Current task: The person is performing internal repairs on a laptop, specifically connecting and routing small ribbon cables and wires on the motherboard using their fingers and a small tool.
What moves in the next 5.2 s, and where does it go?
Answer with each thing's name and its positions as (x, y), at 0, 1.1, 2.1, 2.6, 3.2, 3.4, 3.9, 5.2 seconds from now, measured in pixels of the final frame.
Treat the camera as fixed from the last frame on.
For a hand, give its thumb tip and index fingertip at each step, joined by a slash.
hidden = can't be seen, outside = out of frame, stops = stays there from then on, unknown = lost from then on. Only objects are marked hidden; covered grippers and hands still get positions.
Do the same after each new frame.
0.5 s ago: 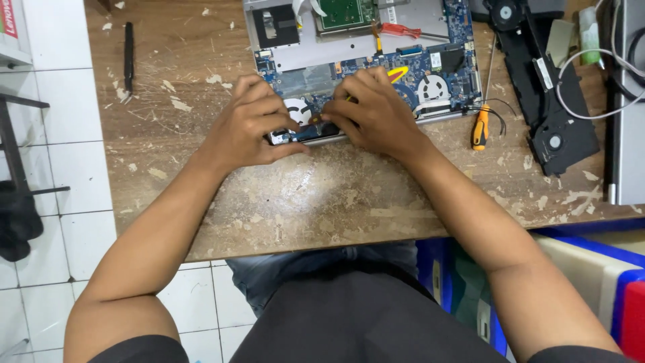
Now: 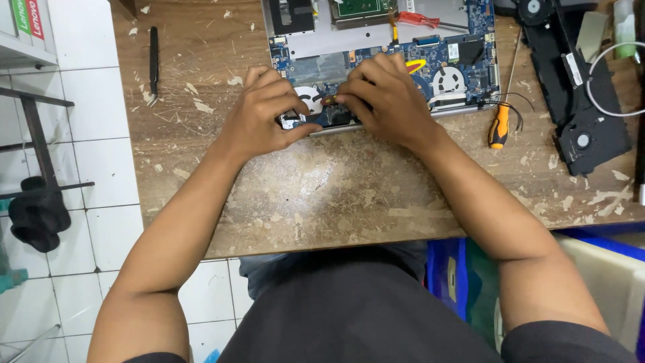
small yellow tool: (415, 66) (421, 76) (418, 74) (423, 75) stops
black ribbon cable with copper-colored connector: (332, 105) (330, 110) (337, 118) (335, 116) (333, 119) (334, 111) (333, 121) (333, 113)
left hand: (322, 135)/(307, 116) (297, 114)/(315, 79) (299, 115)/(312, 111) stops
right hand: (336, 99)/(343, 96) (337, 104)/(342, 105) (336, 112)/(342, 112) (339, 111)/(346, 110) (339, 110)/(347, 110) (338, 107)/(347, 106) (339, 112)/(346, 111) (336, 104)/(345, 105)

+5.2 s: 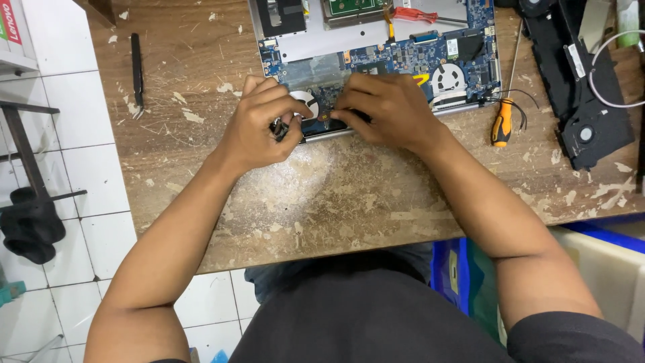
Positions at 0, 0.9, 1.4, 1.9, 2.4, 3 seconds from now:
right hand: (331, 109)/(340, 110) (331, 108)/(337, 108) (332, 117)/(341, 117) (336, 124)/(343, 122) (340, 123)/(345, 119) (329, 117)/(340, 111)

